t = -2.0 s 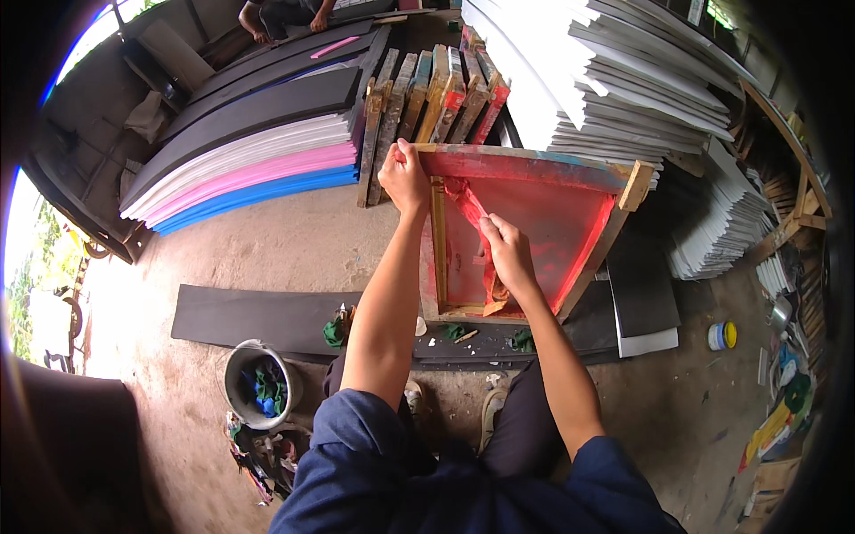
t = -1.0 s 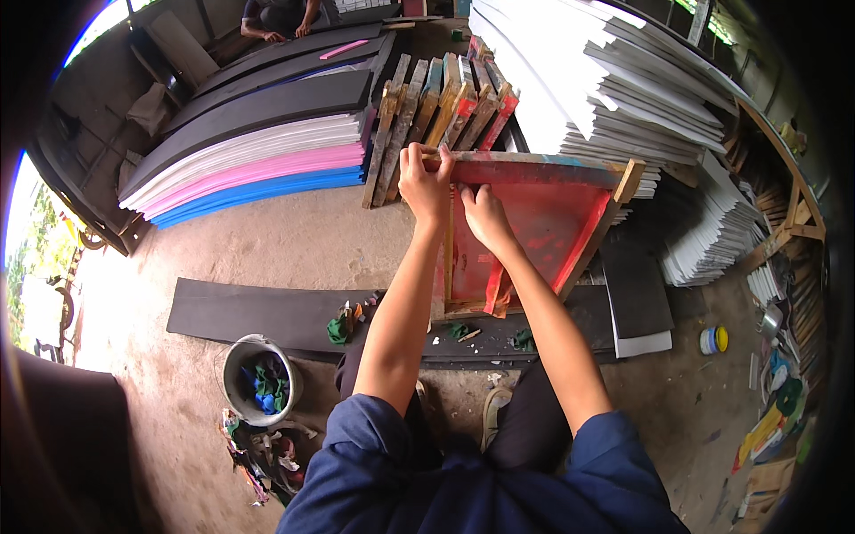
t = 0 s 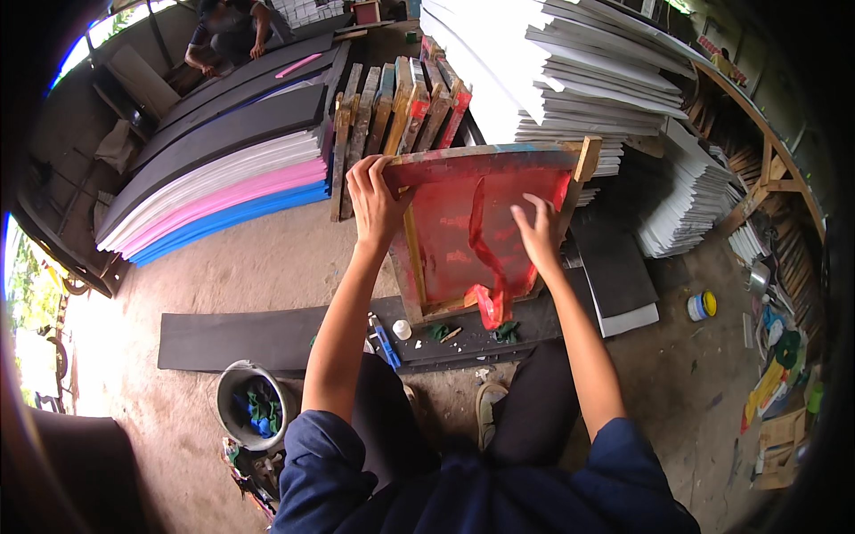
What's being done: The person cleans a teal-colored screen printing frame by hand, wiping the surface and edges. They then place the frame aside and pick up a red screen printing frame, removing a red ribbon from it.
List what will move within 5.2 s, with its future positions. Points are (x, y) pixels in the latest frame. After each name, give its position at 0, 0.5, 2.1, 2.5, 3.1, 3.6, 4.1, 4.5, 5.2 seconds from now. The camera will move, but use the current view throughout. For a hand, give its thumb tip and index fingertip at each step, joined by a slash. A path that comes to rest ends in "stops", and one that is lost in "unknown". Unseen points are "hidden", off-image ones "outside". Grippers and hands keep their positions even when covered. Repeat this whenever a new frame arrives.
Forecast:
red ribbon of tape: (489, 264) (439, 245) (539, 265) (510, 283) (512, 283) (505, 302) (492, 331) (518, 285) (485, 326)
left hand: (410, 189)/(389, 157) (428, 172)/(417, 140) (468, 158)/(432, 154) (465, 159)/(436, 147) (525, 176)/(497, 148) (523, 169)/(495, 147) (519, 167)/(493, 143) (464, 159)/(465, 134) (452, 153)/(458, 135)
right hand: (513, 211)/(529, 196) (466, 178)/(481, 179) (570, 244)/(571, 244) (577, 214)/(588, 210) (540, 179)/(543, 180) (542, 238)/(540, 240) (524, 320)/(531, 322) (550, 212)/(553, 194) (501, 336)/(501, 331)

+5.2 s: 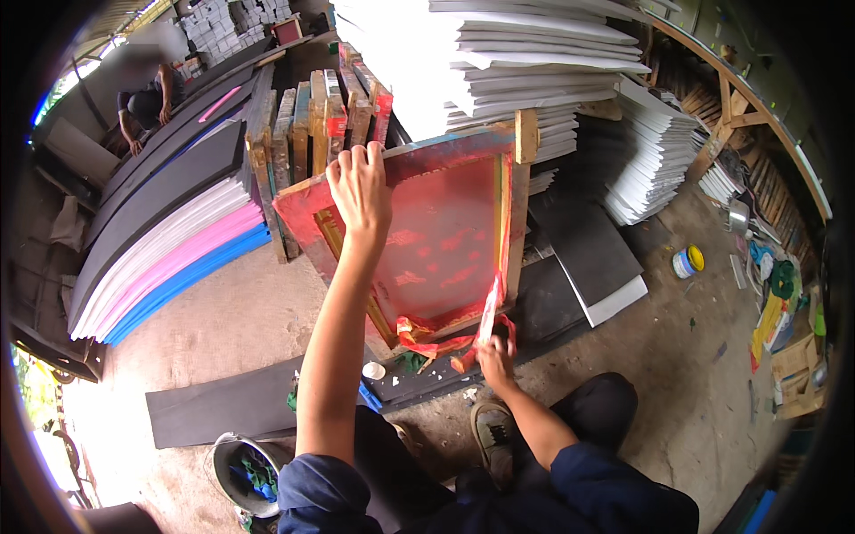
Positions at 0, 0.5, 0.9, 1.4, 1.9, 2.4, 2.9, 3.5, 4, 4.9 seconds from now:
red ribbon of tape: (461, 340) (464, 340) (500, 298) (519, 303) (528, 293) (526, 296) (505, 338) (476, 353) (476, 344) (499, 306)
left hand: (373, 174)/(374, 152) (381, 209)/(379, 160) (336, 279)/(303, 246) (346, 329)/(321, 288) (344, 336)/(322, 297) (344, 343)/(325, 309) (341, 339)/(327, 313) (350, 360)/(338, 331) (380, 343)/(366, 321) (380, 342)/(360, 325)
right hand: (480, 351)/(479, 345) (483, 309)/(490, 300) (525, 233)/(549, 221) (560, 237)/(586, 235) (588, 220)/(581, 235) (583, 231)/(596, 249) (515, 249)/(508, 249) (426, 341)/(436, 301) (464, 308)/(464, 306) (536, 274)/(523, 243)

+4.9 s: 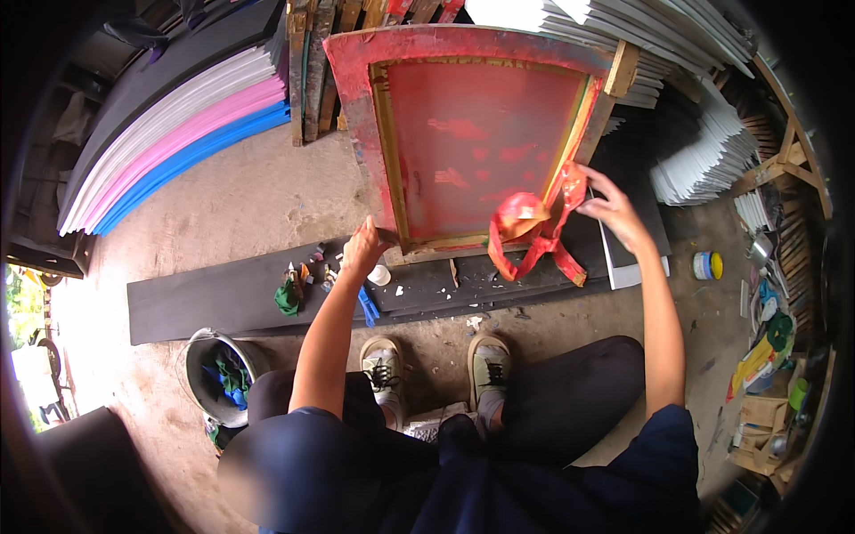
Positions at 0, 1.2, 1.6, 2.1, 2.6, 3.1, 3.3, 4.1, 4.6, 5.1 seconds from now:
red ribbon of tape: (537, 234) (494, 252) (490, 262) (524, 260) (499, 263) (510, 267) (511, 260) (473, 247) (492, 256) (497, 257)
left hand: (391, 244)/(373, 222) (391, 223)/(363, 178) (390, 222)/(360, 188) (398, 224)/(364, 187) (399, 106)/(358, 51) (443, 65)/(403, 25) (436, 61)/(386, 31) (493, 85)/(467, 38) (497, 97)/(482, 47) (495, 99)/(482, 52)
right hand: (585, 212)/(579, 176) (490, 242)/(509, 227) (510, 238)/(509, 231) (545, 227)/(532, 223) (511, 235)/(526, 232) (519, 240)/(520, 233) (516, 235)/(517, 224) (515, 209)/(502, 221) (506, 225)/(508, 228) (516, 220)/(515, 218)

